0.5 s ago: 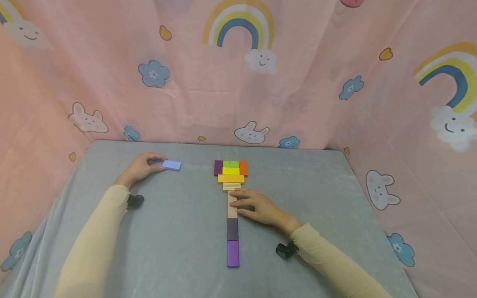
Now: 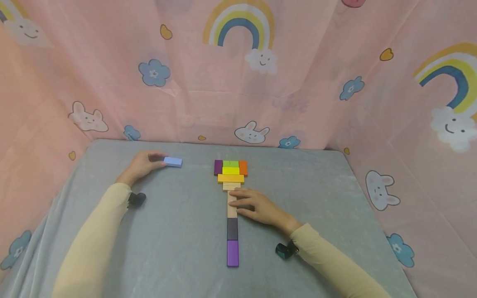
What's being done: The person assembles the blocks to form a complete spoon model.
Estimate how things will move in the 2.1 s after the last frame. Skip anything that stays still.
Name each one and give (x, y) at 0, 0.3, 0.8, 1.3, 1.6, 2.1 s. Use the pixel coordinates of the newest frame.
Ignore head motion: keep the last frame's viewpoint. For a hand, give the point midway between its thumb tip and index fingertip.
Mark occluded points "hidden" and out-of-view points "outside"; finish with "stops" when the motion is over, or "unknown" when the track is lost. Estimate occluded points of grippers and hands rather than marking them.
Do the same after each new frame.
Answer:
light blue rectangular block: (173, 161) (183, 155) (213, 150) (227, 155) (230, 155) hidden
left hand: (175, 160) (185, 154) (214, 150) (229, 154) (231, 155) unknown

